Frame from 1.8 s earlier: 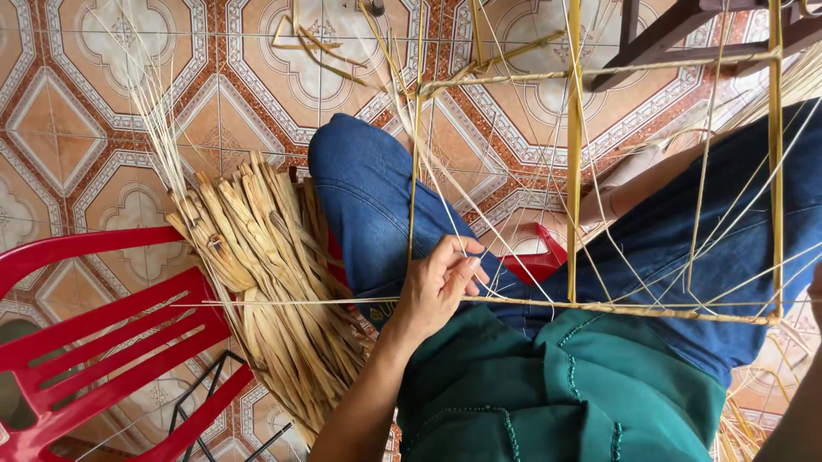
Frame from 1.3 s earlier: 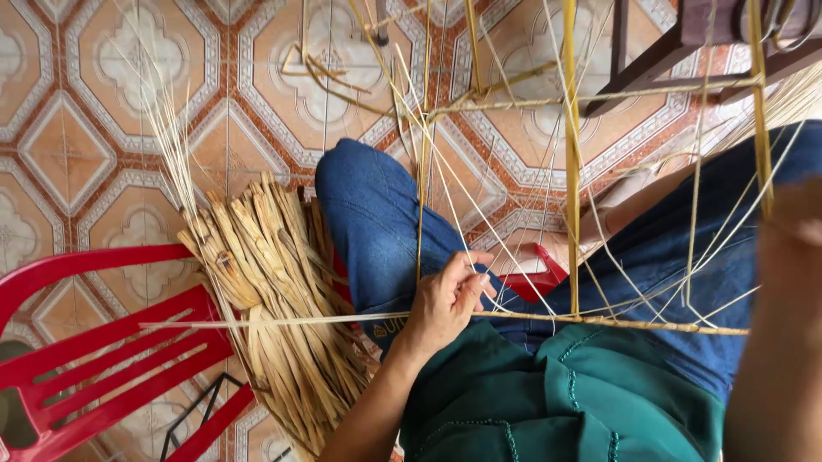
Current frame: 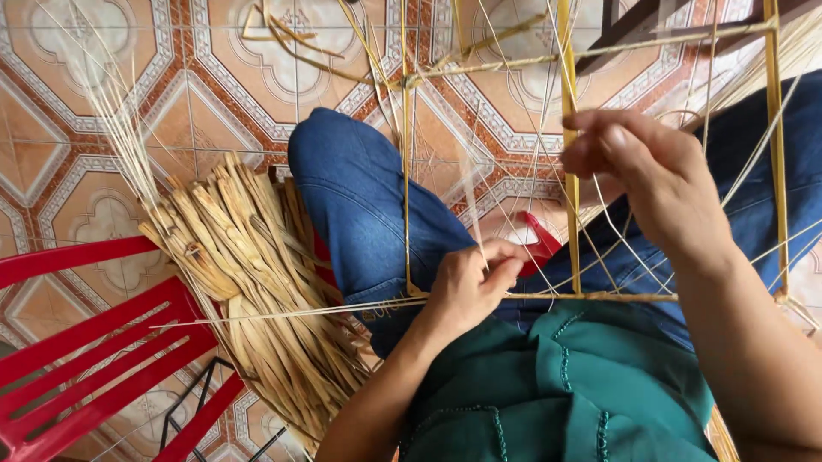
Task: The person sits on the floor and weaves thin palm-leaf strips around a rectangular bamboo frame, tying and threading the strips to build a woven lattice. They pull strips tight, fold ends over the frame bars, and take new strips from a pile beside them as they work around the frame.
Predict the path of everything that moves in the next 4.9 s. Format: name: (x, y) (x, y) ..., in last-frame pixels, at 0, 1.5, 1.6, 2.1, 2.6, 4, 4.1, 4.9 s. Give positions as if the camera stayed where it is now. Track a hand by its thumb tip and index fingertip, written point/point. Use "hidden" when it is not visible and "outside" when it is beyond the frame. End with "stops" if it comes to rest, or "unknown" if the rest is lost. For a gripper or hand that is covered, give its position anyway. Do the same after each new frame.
yellow rectangular basket frame: (570, 154) (570, 122) (568, 120) (573, 153) (577, 140) (563, 106) (564, 112) (562, 146)
bunch of thin pale weaving strips: (482, 231) (497, 198) (495, 197) (517, 201) (491, 223) (508, 169) (511, 174) (509, 214)
left hand: (520, 266)/(521, 256) (511, 268)/(510, 248) (513, 269)/(510, 250) (540, 267)/(527, 267) (522, 247)/(520, 249) (509, 215)/(500, 192) (518, 217)/(510, 208) (470, 267)/(458, 249)
right hand: (617, 131)/(580, 123) (518, 62)/(495, 76) (518, 61)/(495, 76) (566, 23)/(519, 40) (537, 277)/(528, 259) (509, 71)/(497, 77) (508, 70)/(496, 76) (502, 262)/(509, 257)

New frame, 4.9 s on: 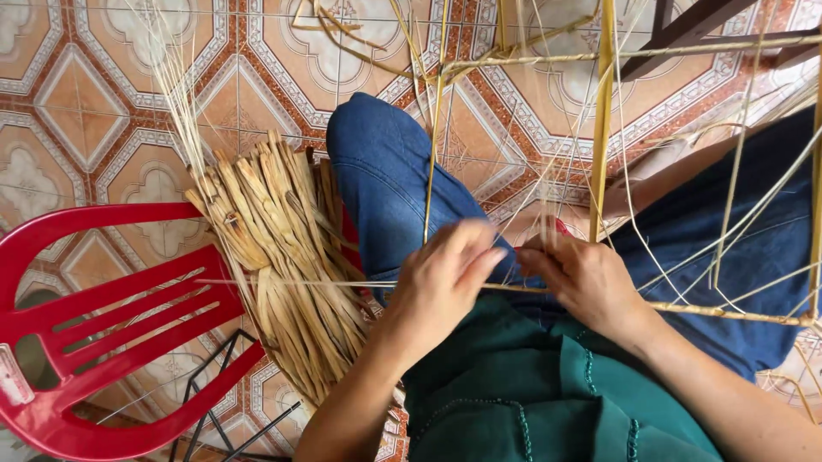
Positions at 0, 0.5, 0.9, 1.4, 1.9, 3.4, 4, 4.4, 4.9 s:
bunch of thin pale weaving strips: (542, 212) (539, 213) (535, 203) (535, 204) (554, 210) (564, 209) (544, 218) (531, 221) (539, 225)
left hand: (500, 261)/(489, 243) (448, 276)/(450, 270) (478, 264)/(472, 266) (509, 261)/(501, 254) (422, 274)/(408, 258) (441, 248)/(414, 246) (495, 267)/(493, 249) (476, 250)/(482, 241) (396, 252)/(433, 277)
right hand: (529, 261)/(537, 257) (533, 256)/(515, 262) (529, 252)/(513, 255) (531, 244)/(525, 224) (533, 249)/(513, 261) (535, 253)/(514, 265) (533, 257)/(526, 264) (506, 256)/(490, 235) (508, 257)/(495, 268)

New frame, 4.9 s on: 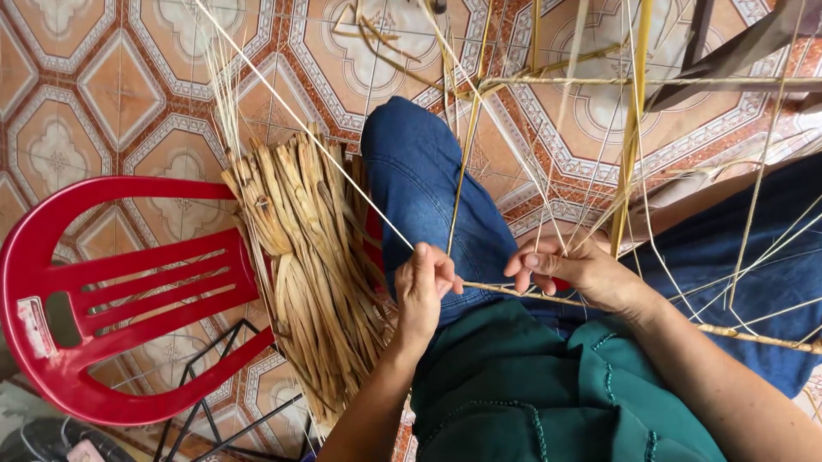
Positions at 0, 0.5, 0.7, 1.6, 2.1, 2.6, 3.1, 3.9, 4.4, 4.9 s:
yellow rectangular basket frame: (627, 160) (632, 156) (631, 160) (628, 141) (634, 152) (632, 133) (635, 147) (641, 149) (642, 148) (630, 151)
left hand: (419, 246)/(451, 274) (387, 205)/(415, 232) (470, 139)/(484, 176) (362, 180)/(379, 191) (402, 100)/(422, 110) (512, 95)/(525, 109) (498, 92)/(512, 104) (502, 90)/(514, 101) (499, 93)/(511, 105) (491, 89)/(502, 100)
right hand: (527, 260)/(511, 271) (528, 258)/(512, 264) (533, 266)/(517, 267) (530, 261)/(525, 255) (532, 267)/(514, 259) (529, 270)/(510, 261) (538, 271)/(526, 253) (537, 259)/(517, 259) (542, 253)/(527, 261) (535, 227)/(515, 234)

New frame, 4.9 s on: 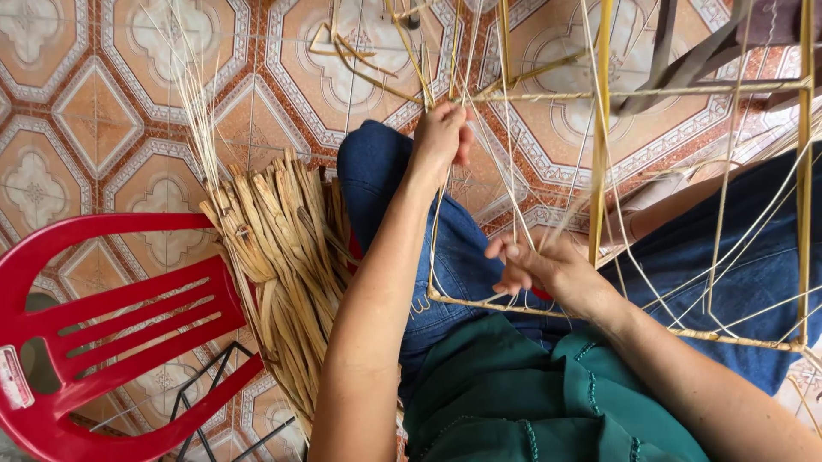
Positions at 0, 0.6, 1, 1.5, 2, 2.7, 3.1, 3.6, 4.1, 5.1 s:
yellow rectangular basket frame: (600, 167) (609, 166) (605, 174) (594, 163) (599, 146) (595, 143) (601, 153) (555, 171) (582, 86) (355, 143)
bunch of thin pale weaving strips: (529, 237) (520, 186) (523, 173) (506, 232) (535, 208) (597, 188) (598, 213) (556, 222) (542, 154) (354, 193)
left hand: (463, 109)/(475, 119) (517, 87)/(510, 59) (540, 279)/(517, 237) (520, 261)/(528, 261) (544, 238)/(552, 236) (617, 191)/(610, 211) (610, 213)/(623, 238) (569, 229)/(582, 240) (530, 200)/(520, 192) (348, 236)/(357, 235)
right hand: (507, 249)/(490, 255) (495, 195)/(488, 224) (514, 174)/(499, 201) (820, 309)/(813, 308) (598, 252)/(621, 236) (602, 236)/(598, 220) (657, 247)/(649, 224) (636, 233)/(625, 213) (521, 148)/(519, 121) (431, 158)/(430, 140)

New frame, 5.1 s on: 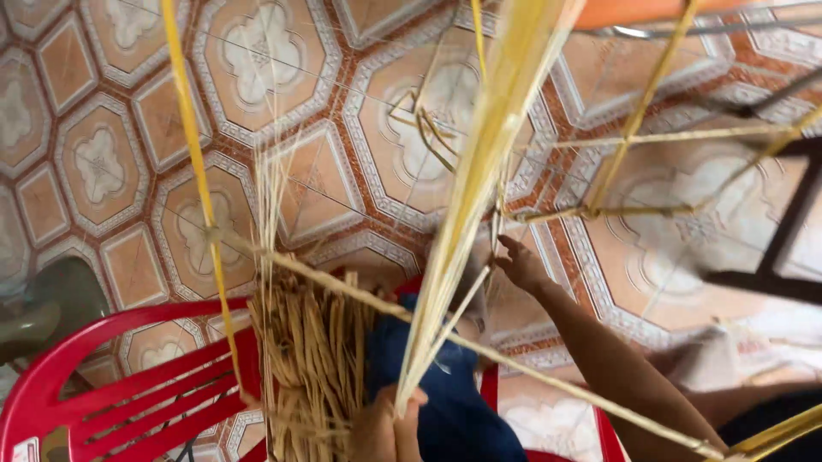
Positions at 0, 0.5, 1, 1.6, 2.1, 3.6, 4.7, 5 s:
yellow rectangular basket frame: (443, 282) (481, 264) (517, 247) (586, 376) outside outside outside outside
bunch of thin pale weaving strips: (424, 340) (456, 318) (486, 297) (541, 439) outside outside outside outside
short tan palm-leaf tying strip: (496, 231) (518, 224) (549, 214) (719, 408) outside (679, 420) (667, 422) (660, 407)
right hand: (498, 258)/(502, 238) (486, 223)/(491, 208) (532, 214)/(527, 209) outside outside outside outside outside

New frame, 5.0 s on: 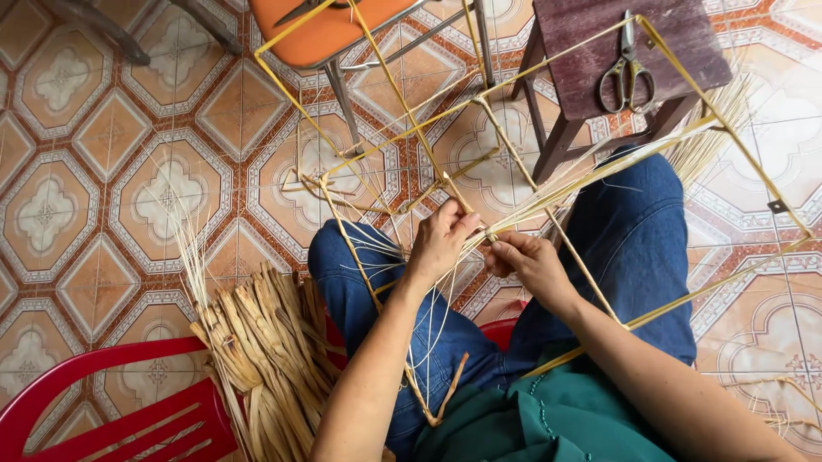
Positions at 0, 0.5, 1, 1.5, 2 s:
short tan palm-leaf tying strip: (471, 212) (493, 237) (504, 223) (455, 224) (479, 237)
left hand: (477, 213)/(473, 215) (481, 218)/(485, 215) (490, 224)/(495, 223) (486, 242)/(486, 237) (487, 223)/(486, 218)
right hand: (497, 244)/(487, 251) (504, 254)/(517, 253) (533, 184)/(540, 178) (493, 270)/(493, 258) (489, 227)/(486, 213)

